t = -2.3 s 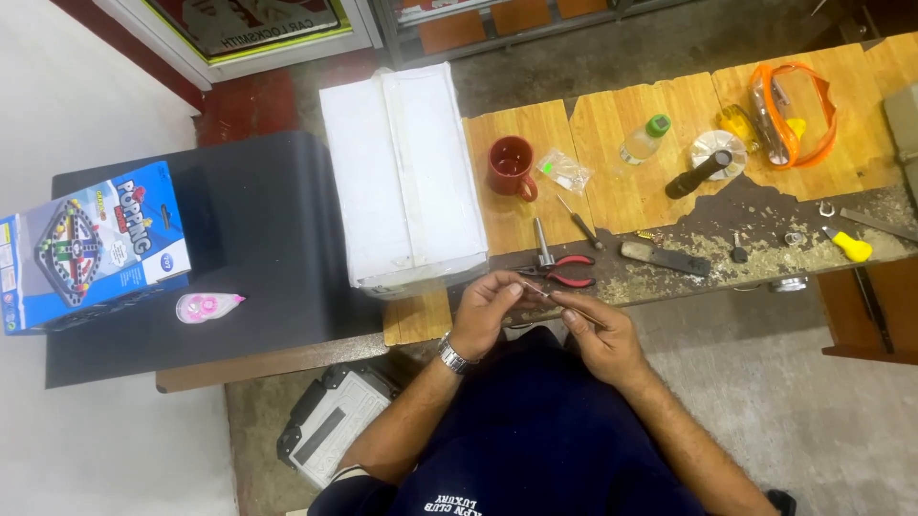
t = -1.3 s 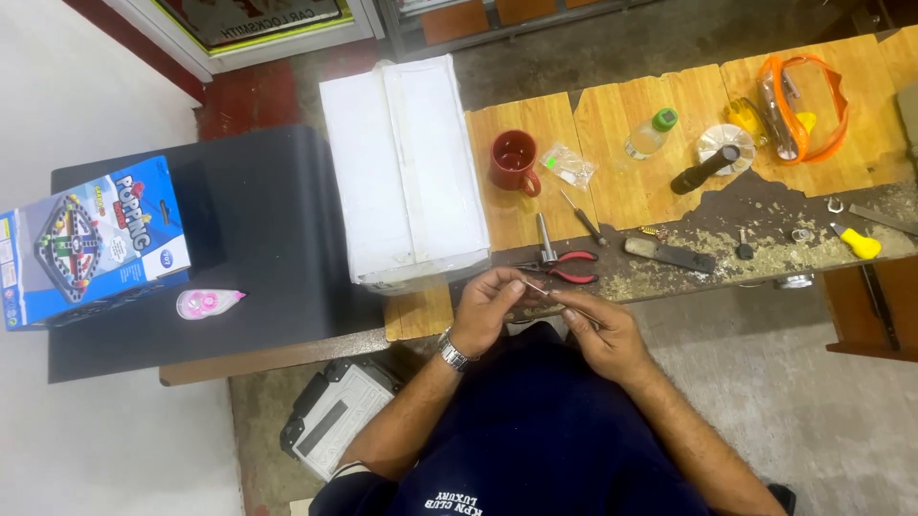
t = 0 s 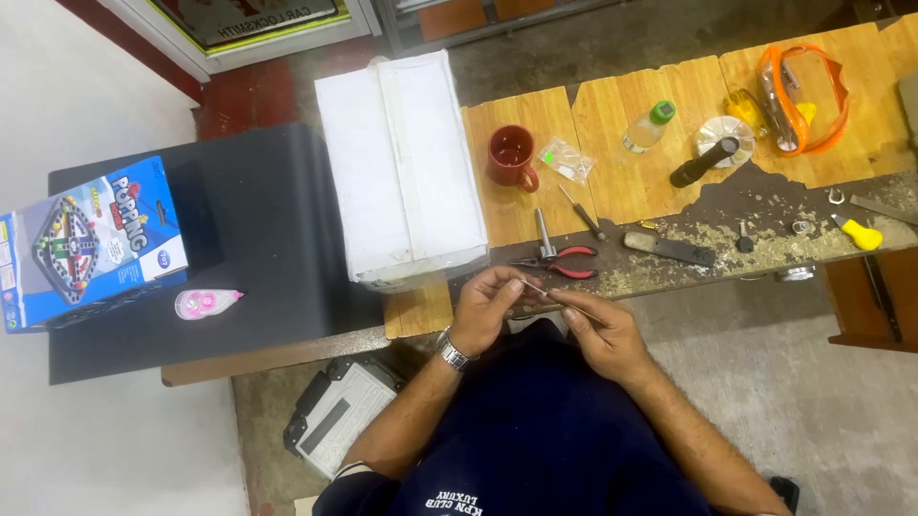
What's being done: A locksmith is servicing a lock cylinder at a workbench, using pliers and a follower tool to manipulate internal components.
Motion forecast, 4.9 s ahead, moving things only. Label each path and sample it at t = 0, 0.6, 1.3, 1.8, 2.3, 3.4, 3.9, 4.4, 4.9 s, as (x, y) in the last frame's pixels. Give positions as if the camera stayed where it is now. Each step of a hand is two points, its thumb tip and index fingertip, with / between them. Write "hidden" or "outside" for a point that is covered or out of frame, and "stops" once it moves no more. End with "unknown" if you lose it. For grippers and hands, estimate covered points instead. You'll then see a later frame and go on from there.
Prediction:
thin metal pick tool: (561, 301) (563, 302) (568, 293) (567, 292) (566, 293) (608, 283) (665, 265) (683, 264) (657, 294)
left hand: (520, 281)/(527, 280) (523, 281)/(529, 279) (534, 287)/(535, 274) (527, 280)/(532, 274) (530, 282)/(534, 273) (537, 284)/(533, 248) (561, 280)/(554, 252) (559, 280)/(540, 247) (542, 276)/(542, 231)
right hand: (567, 307)/(554, 289) (566, 310)/(551, 293) (570, 299)/(555, 280) (570, 298)/(555, 279) (569, 298)/(555, 280) (609, 284)/(597, 269) (655, 269)/(649, 248) (684, 270)/(672, 257) (654, 298)/(646, 282)

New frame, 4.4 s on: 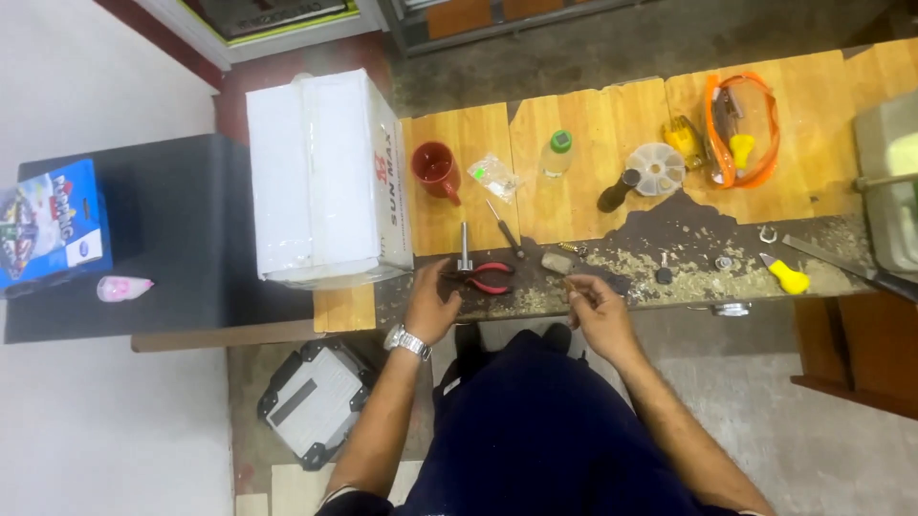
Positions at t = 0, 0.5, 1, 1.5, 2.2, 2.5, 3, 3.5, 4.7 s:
thin metal pick tool: (578, 291) (546, 317) (533, 342) (530, 337) (506, 326) (487, 339) (476, 335) (467, 333) (463, 333)
silver lock cylinder with long shaft: (465, 255) (465, 255) (464, 252) (466, 252) (452, 275) (451, 285) (448, 298) (444, 300) (441, 299)
left hand: (457, 295)/(446, 260) (461, 287)/(463, 244) (466, 277)/(474, 251) (468, 276)/(475, 253) (457, 298)/(459, 267) (456, 311)/(458, 275) (452, 321)/(457, 287) (447, 325)/(452, 289) (445, 324)/(452, 289)
right hand: (575, 297)/(571, 283) (540, 321)/(541, 305) (531, 351)/(535, 335) (528, 346)/(532, 329) (503, 340)/(506, 314) (492, 350)/(486, 327) (481, 348)/(474, 329) (475, 352)/(468, 335) (466, 344)/(459, 326)

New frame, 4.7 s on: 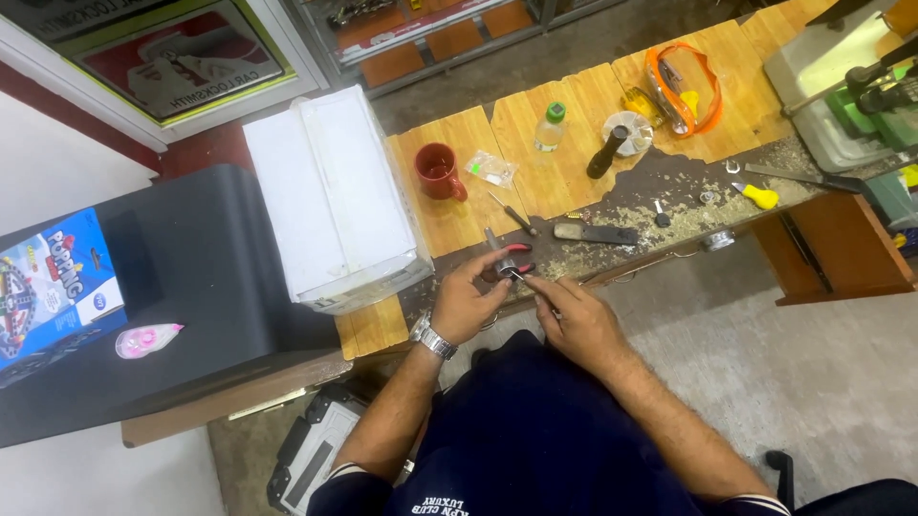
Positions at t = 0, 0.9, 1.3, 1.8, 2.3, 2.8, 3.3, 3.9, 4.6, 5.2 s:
thin metal pick tool: (532, 287) (529, 285) (531, 286) (531, 288) (531, 290) (529, 293) (525, 296) (523, 298) (517, 293) (512, 292)
right hand: (538, 296)/(527, 280) (536, 295)/(525, 279) (537, 294)/(526, 278) (539, 296)/(528, 282) (538, 297)/(527, 283) (535, 300)/(525, 286) (530, 301)/(520, 288) (529, 306)/(521, 290) stops

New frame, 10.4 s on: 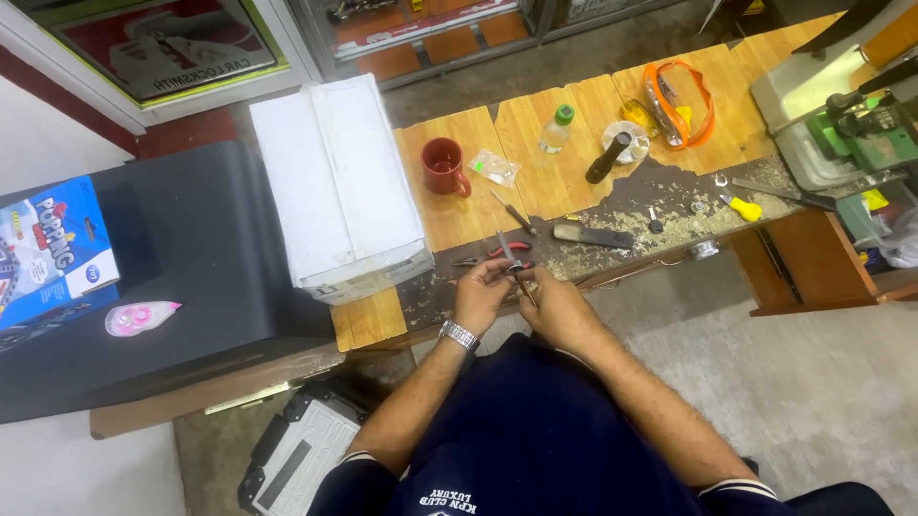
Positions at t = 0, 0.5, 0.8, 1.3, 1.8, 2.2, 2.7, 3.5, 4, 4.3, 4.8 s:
thin metal pick tool: (526, 291) (523, 285) (519, 283) (520, 286) (521, 286) (511, 286) (507, 284) (512, 277) (509, 276) stops
silver lock cylinder with long shaft: (511, 261) (503, 257) (500, 256) (506, 260) (504, 262) (493, 260) (493, 259) (495, 251) (490, 251) stops
left hand: (514, 279)/(510, 260) (514, 279)/(507, 257) (512, 277)/(505, 254) (514, 277)/(506, 256) (511, 276)/(502, 257) (502, 276)/(492, 255) (500, 275)/(489, 255) (503, 270)/(492, 249) stops
right hand: (526, 300)/(527, 279) (524, 294)/(521, 276) (523, 293)/(517, 276) (523, 300)/(521, 281) (523, 296)/(516, 281) (512, 297)/(505, 280) (509, 295)/(504, 278) (520, 286)/(514, 268) (513, 285)/(508, 267) stops

